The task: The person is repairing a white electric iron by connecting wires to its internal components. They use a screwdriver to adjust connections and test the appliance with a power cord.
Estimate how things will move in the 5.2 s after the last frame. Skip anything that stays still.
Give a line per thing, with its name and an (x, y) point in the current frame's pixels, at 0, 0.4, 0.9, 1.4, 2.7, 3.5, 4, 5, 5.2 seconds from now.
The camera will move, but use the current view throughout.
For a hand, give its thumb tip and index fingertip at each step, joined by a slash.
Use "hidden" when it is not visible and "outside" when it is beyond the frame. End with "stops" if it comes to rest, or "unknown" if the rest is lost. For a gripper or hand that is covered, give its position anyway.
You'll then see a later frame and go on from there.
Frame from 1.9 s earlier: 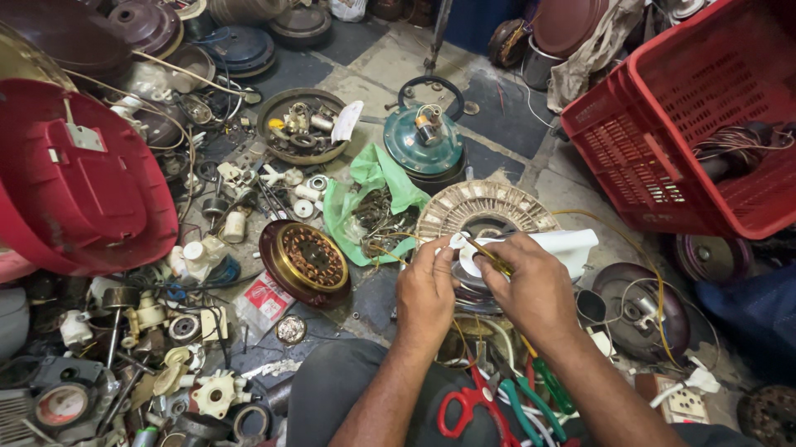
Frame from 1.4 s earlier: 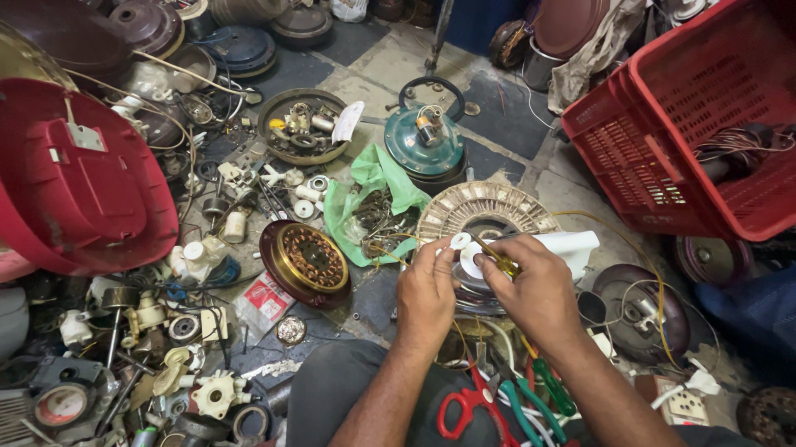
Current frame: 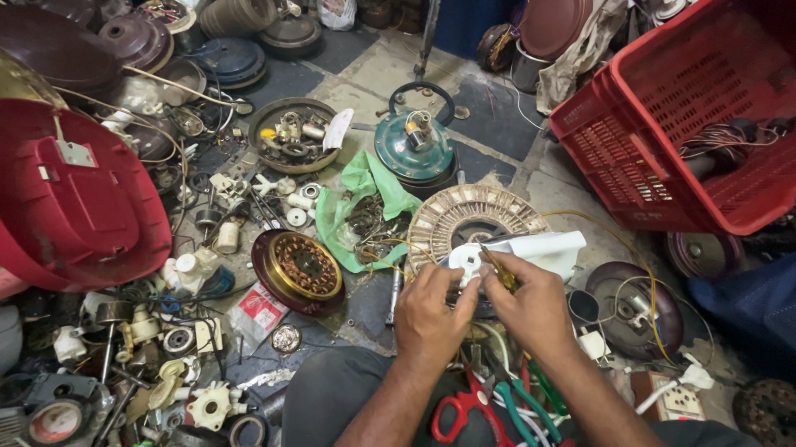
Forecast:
yellow-handled screwdriver: (501, 271) (498, 266) (495, 264) (492, 257) (582, 280) (696, 373) (689, 383) (682, 391) (679, 389)
small white thermostat knob: (470, 262) (472, 263) (470, 266) (465, 267) (469, 265) (448, 266) (448, 266) (462, 261) (461, 261)
white power plug with cord: (695, 374) (695, 374) (695, 374) (695, 374) (695, 374) (696, 376) (692, 402) hidden hidden
left hand: (473, 284)/(459, 276) (477, 285)/(461, 275) (475, 285)/(464, 259) (461, 283)/(462, 257) (458, 285)/(459, 259) (369, 251)/(367, 242) (360, 247)/(358, 239) (476, 291)/(450, 253) (457, 286)/(448, 254)
right hand: (485, 272)/(487, 253) (483, 270)/(482, 253) (478, 270)/(481, 253) (481, 270)/(481, 252) (558, 283)/(557, 266) (687, 394)/(685, 353) (707, 416)/(688, 397) (675, 408)/(657, 381) (675, 406)/(655, 377)

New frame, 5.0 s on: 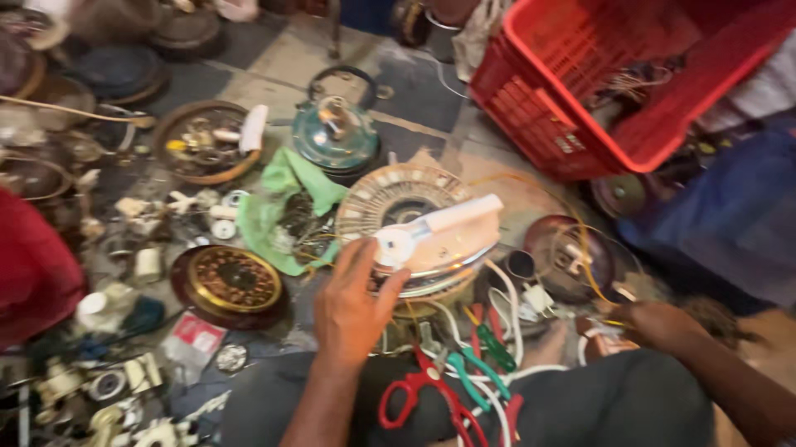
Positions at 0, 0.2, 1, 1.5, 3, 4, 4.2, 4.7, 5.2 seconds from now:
yellow-handled screwdriver: (621, 323) (618, 322) (612, 319) (611, 324) (445, 266) (434, 266) (437, 278) (510, 285) (385, 237)
small white thermostat knob: (392, 245) (392, 244) (392, 246) (391, 247) (403, 244) (399, 240) (397, 239) (370, 234) (320, 245)
left hand: (407, 272)/(374, 239) (388, 270)/(375, 240) (396, 270)/(375, 244) (395, 271)/(375, 245) (395, 261)/(387, 237) (382, 248)/(378, 245) (379, 246)/(375, 243) (360, 247)/(358, 243) (310, 251)/(315, 233)
right hand: (616, 339)/(599, 319) (617, 338)/(598, 314) (621, 349)/(606, 308) (620, 348)/(607, 316) (443, 279)/(431, 256) (438, 278)/(430, 256) (423, 275)/(420, 253) (502, 291)/(504, 276) (376, 245)/(385, 228)

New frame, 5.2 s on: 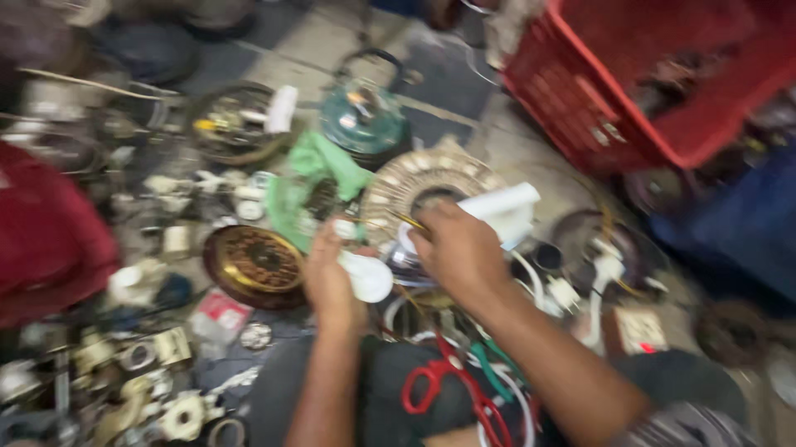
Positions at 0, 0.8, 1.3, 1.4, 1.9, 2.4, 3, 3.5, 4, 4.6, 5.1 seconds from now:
white electric iron: (495, 221) (495, 221) (495, 221) (495, 221) (495, 221) (495, 221) (495, 221) (495, 221) (454, 238) (440, 242) (442, 245)
yellow-handled screwdriver: (413, 223) (609, 282) (669, 344) (666, 342) (664, 337) (646, 341) (699, 291) (523, 386) hidden hidden hidden
small white thermostat knob: (345, 228) (289, 251) (286, 253) (284, 255) (288, 254) (286, 252) (376, 315) (481, 389) hidden hidden hidden
white oval plastic cover: (366, 276) (309, 289) (306, 292) (305, 295) (309, 293) (309, 293) (338, 278) hidden hidden hidden hidden
white power plug with cord: (607, 267) (610, 273) (655, 335) (655, 332) (661, 329) (648, 333) (643, 324) stops
left hand: (336, 234)/(341, 217) (276, 251)/(294, 236) (268, 252)/(287, 242) (267, 250)/(286, 243) (271, 254)/(289, 240) (266, 251)/(285, 238) (292, 225)/(305, 240) (507, 364)/(496, 360) (513, 407)/(500, 402) (537, 408)/(534, 406) (539, 398)/(537, 394)
right hand: (403, 231)/(413, 214) (610, 300)/(599, 264) (651, 358)/(670, 332) (646, 353)/(666, 327) (654, 355)/(664, 327) (656, 359)/(642, 331) (680, 303)/(685, 289) (510, 390)/(497, 365) (473, 242)/(471, 218) (442, 240)/(437, 220) (436, 241)/(444, 227)

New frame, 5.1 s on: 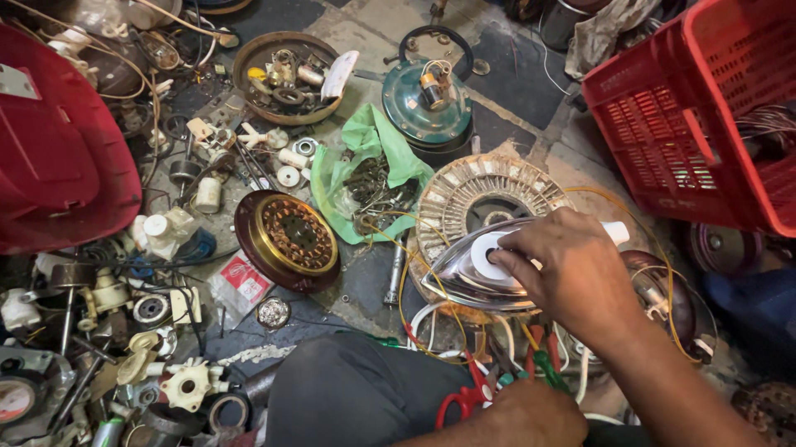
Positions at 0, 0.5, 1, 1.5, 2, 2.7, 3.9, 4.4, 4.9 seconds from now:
white electric iron: (507, 268) (508, 267) (507, 265) (522, 262) stops
small white thermostat knob: hidden hidden hidden (447, 294) (448, 280) (445, 280) (445, 279) (447, 277) (432, 271)
left hand: (553, 440)/(548, 433) (550, 439)/(545, 430) (551, 431)/(547, 425) (491, 293)/(466, 257) (486, 277)/(466, 240) (485, 280)/(467, 243) (486, 277)/(467, 240) (487, 276)/(468, 238) (472, 265)/(447, 247)
right hand: (497, 260)/(509, 247) (499, 263)/(505, 250) (497, 270)/(495, 257) (497, 263)/(499, 247) (494, 259)/(489, 245) (489, 260)/(492, 247) (493, 261)/(497, 243) (493, 261)/(499, 254) (535, 257)/(537, 233)

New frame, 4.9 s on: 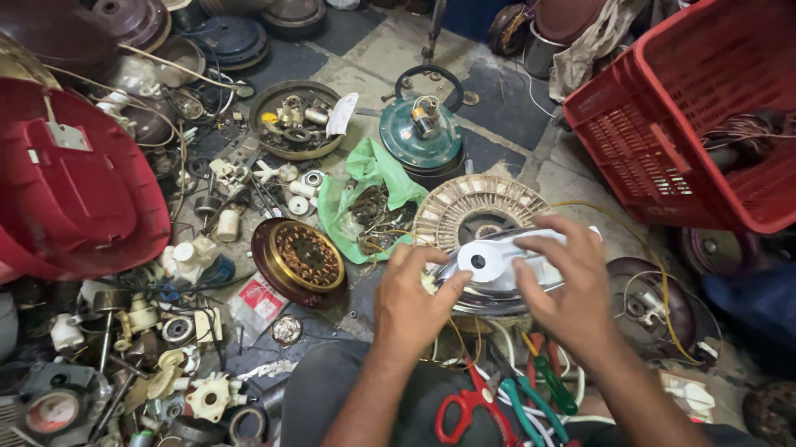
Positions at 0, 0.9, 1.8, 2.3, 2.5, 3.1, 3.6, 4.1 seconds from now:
small white thermostat knob: (429, 283) (490, 301) (487, 268) (483, 263) (482, 264) (481, 262) stops
left hand: (466, 276)/(442, 261) (508, 332)/(478, 284) (490, 300)/(477, 293) (494, 300)/(473, 244) (491, 306)/(473, 249) (488, 296)/(474, 253) (484, 299)/(473, 253) (461, 263)/(473, 253)
right hand: (521, 265)/(521, 243) (515, 296)/(498, 301) (502, 263)/(496, 251) (498, 263)/(488, 246) (495, 266)/(486, 248) (491, 267)/(487, 250) (491, 270)/(486, 254) (488, 269)/(488, 261)

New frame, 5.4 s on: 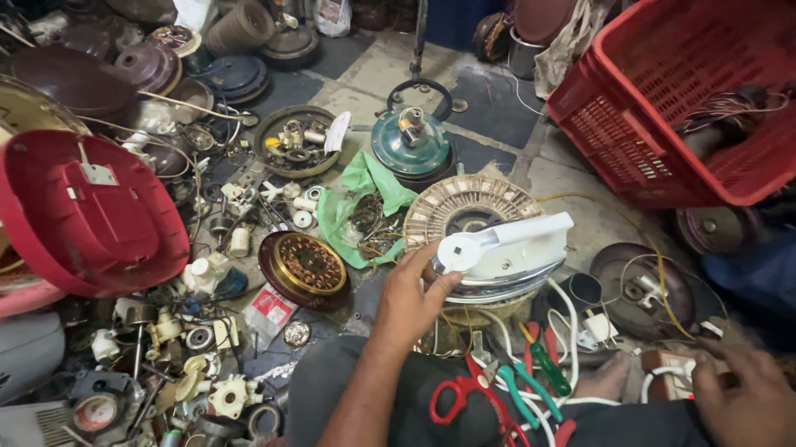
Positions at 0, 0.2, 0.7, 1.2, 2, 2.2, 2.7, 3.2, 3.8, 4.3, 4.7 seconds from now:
left hand: (457, 276)/(440, 240) (446, 274)/(440, 240) (439, 269)/(437, 247) (449, 275)/(427, 259) (467, 286)/(456, 279) (473, 287)/(456, 281) (454, 275)/(437, 242) (444, 270)/(435, 246) (436, 264)/(437, 247) (440, 275)/(430, 243) (456, 277)/(432, 265)
right hand: (701, 355)/(708, 343) (679, 352)/(689, 338) (674, 353)/(683, 336) (673, 350)/(679, 333) (675, 356)/(679, 334) stops

